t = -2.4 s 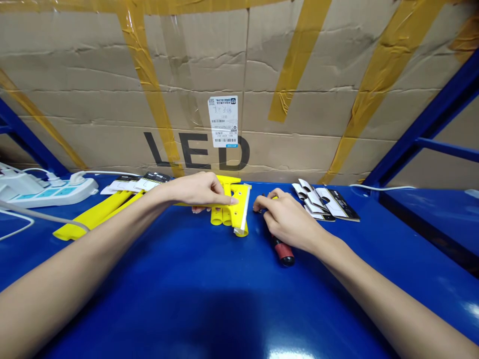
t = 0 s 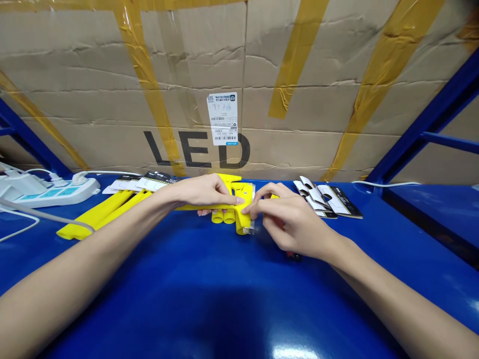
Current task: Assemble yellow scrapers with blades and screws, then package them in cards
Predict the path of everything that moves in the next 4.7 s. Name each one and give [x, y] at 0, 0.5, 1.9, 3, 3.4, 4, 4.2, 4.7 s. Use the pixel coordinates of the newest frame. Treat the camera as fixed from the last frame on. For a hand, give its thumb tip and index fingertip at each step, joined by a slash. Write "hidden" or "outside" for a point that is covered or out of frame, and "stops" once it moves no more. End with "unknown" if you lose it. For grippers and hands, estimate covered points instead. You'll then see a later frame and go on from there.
yellow scraper with blade: [236, 207] [233, 208] [225, 198] [242, 213] [243, 213] [243, 204] [248, 199] [250, 200]
left hand: [246, 205]/[218, 212] [243, 205]/[216, 211] [242, 194]/[216, 207] [252, 215]/[225, 219] [253, 212]/[227, 218] [244, 211]/[264, 199] [238, 209]/[267, 215] [237, 210]/[269, 220]
right hand: [268, 213]/[250, 220] [267, 213]/[250, 225] [266, 208]/[253, 213] [255, 207]/[261, 217] [254, 215]/[262, 215] [263, 206]/[271, 208] [266, 204]/[273, 208] [267, 206]/[275, 208]

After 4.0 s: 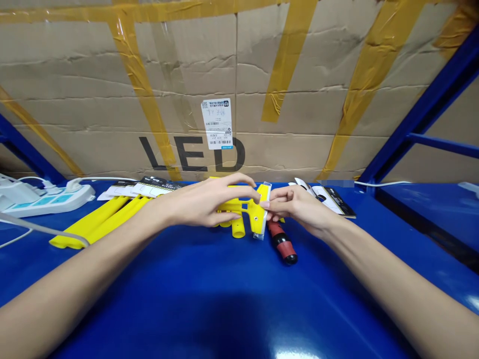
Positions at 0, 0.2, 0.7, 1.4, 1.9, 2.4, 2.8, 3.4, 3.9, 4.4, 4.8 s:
yellow scraper with blade: [238, 207] [243, 203] [245, 204] [241, 208] [230, 201] [216, 203] [208, 204] [208, 206] [211, 212] [212, 216] [213, 216]
left hand: [239, 215]/[258, 202] [234, 212]/[262, 218] [232, 214]/[264, 223] [248, 215]/[270, 214] [234, 199]/[242, 188] unknown
right hand: [257, 209]/[265, 211] [260, 208]/[268, 211] [262, 209]/[270, 211] [263, 201]/[272, 206] [273, 179]/[283, 198] [268, 194]/[270, 201] [264, 209]/[259, 210] [262, 212]/[256, 214] [256, 198]/[271, 199] [252, 199]/[267, 196] [250, 198]/[265, 191]

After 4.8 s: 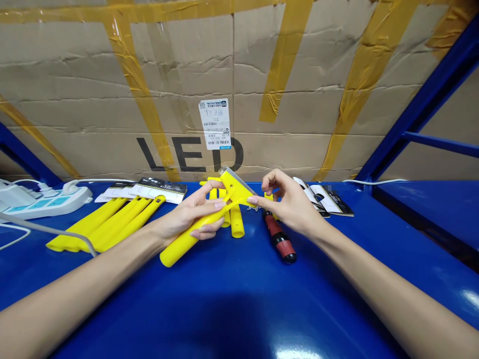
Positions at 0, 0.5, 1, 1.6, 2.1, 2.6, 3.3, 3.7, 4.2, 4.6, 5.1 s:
yellow scraper with blade: [212, 216] [207, 208] [203, 211] [210, 217] [211, 219] [213, 226] [217, 230] [219, 228] [203, 222] stops
red and black screwdriver: [278, 233] [278, 233] [278, 233] [278, 233] [278, 233] [278, 233] [278, 233] [278, 233] [273, 234] [278, 192] [287, 198]
left hand: [227, 203]/[226, 193] [218, 195]/[217, 183] [215, 196]/[214, 184] [224, 203]/[223, 191] [229, 206]/[227, 193] [232, 211]/[231, 198] [242, 215]/[237, 205] [237, 213]/[232, 200] [220, 203]/[217, 191] [212, 200]/[211, 188] [216, 202]/[215, 190]
right hand: [249, 198]/[264, 191] [259, 194]/[259, 192] [254, 209]/[248, 213] [261, 198]/[248, 203] [258, 198]/[252, 205] [240, 196]/[238, 198] [240, 200]/[246, 181] [244, 192]/[250, 177] [266, 230]/[278, 225] [279, 196]/[278, 186] [287, 203]/[286, 194]

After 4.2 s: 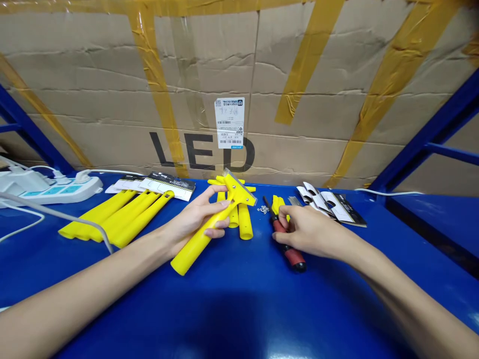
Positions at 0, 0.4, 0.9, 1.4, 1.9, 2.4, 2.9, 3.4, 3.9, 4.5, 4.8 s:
red and black screwdriver: [285, 239] [297, 197] [305, 203] [303, 206] [293, 204] [288, 203] stops
right hand: [275, 233]/[289, 230] [294, 200]/[292, 190] [302, 208]/[300, 199] [301, 211]/[297, 201] [314, 189]/[306, 191] [301, 200]/[301, 197] [310, 194]/[308, 191] [310, 196]/[311, 193] [314, 189]/[313, 197] [311, 191]/[307, 195] [314, 191]/[314, 196]

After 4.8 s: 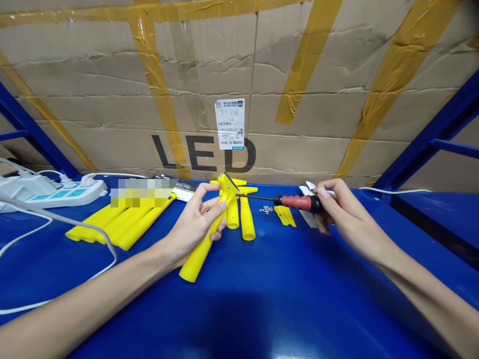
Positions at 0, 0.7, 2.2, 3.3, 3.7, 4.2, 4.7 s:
red and black screwdriver: [289, 200] [291, 201] [291, 200] [292, 202] [292, 202] [292, 207] [294, 211]
left hand: [233, 200]/[223, 191] [236, 200]/[224, 190] [239, 203]/[226, 192] [236, 205]/[226, 194] [236, 205]/[225, 194] [235, 203]/[224, 192] [240, 208]/[228, 198]
right hand: [317, 190]/[317, 196] [318, 187]/[322, 197] [316, 189]/[321, 197] [311, 200]/[308, 196] [309, 204]/[308, 199] [300, 213]/[303, 205] [300, 201]/[308, 211]

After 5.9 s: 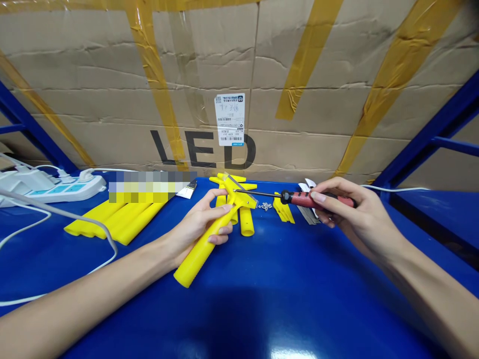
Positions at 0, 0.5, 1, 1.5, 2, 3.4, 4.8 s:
red and black screwdriver: [298, 198] [299, 195] [297, 191] [290, 196] stops
left hand: [238, 206]/[232, 195] [238, 204]/[228, 193] [240, 203]/[227, 191] [234, 200]/[223, 190] [232, 199]/[222, 188] [234, 196]/[221, 188] [234, 196]/[223, 187]
right hand: [311, 194]/[314, 195] [310, 197]/[314, 191] [325, 183]/[318, 186] [320, 184]/[311, 192] [316, 190]/[309, 190] [316, 191]/[312, 189] [320, 183]/[312, 193]

